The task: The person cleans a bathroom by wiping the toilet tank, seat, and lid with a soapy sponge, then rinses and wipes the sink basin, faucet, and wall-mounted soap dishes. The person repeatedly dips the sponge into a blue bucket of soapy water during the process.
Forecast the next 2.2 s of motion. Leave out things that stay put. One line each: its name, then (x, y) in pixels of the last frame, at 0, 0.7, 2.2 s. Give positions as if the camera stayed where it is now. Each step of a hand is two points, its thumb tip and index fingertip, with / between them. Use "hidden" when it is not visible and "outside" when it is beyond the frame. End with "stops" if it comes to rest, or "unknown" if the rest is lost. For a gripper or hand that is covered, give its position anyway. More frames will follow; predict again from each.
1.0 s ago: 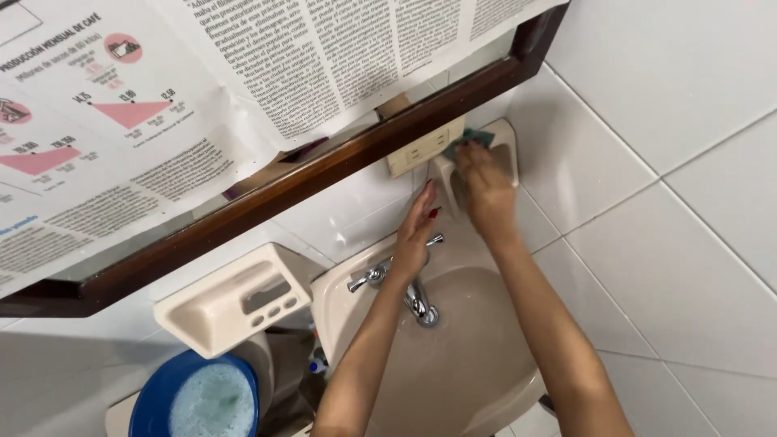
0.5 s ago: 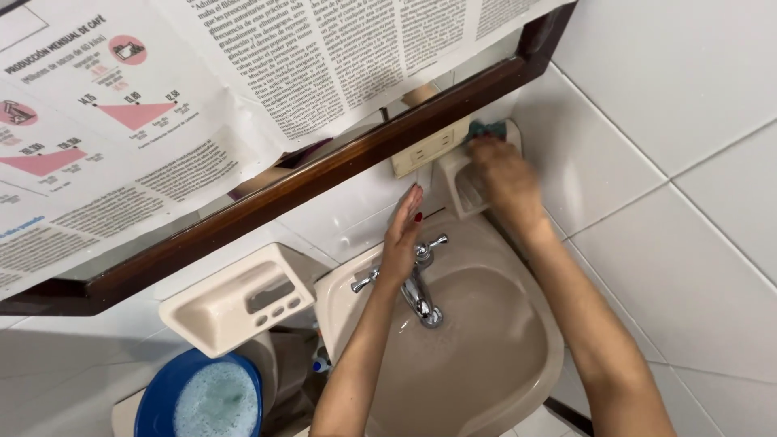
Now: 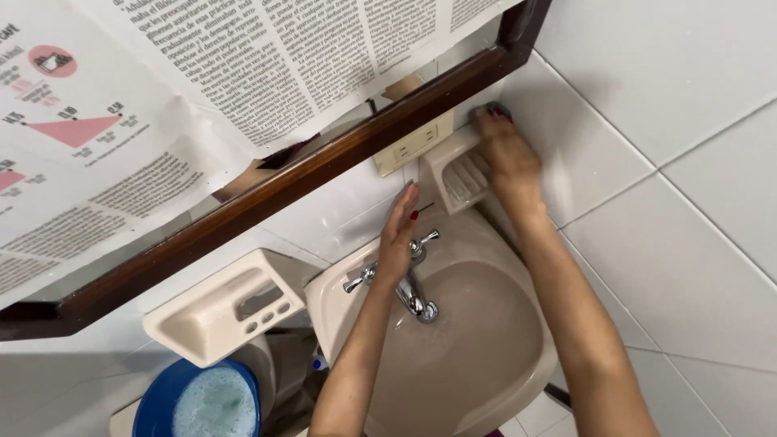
green sponge: (497, 112) (471, 147) hidden
left hand: (417, 219)/(411, 185) (413, 196)/(424, 176) (424, 176)/(466, 164)
right hand: (484, 141)/(481, 117) (449, 186)/(441, 179) (530, 245)/(531, 227)

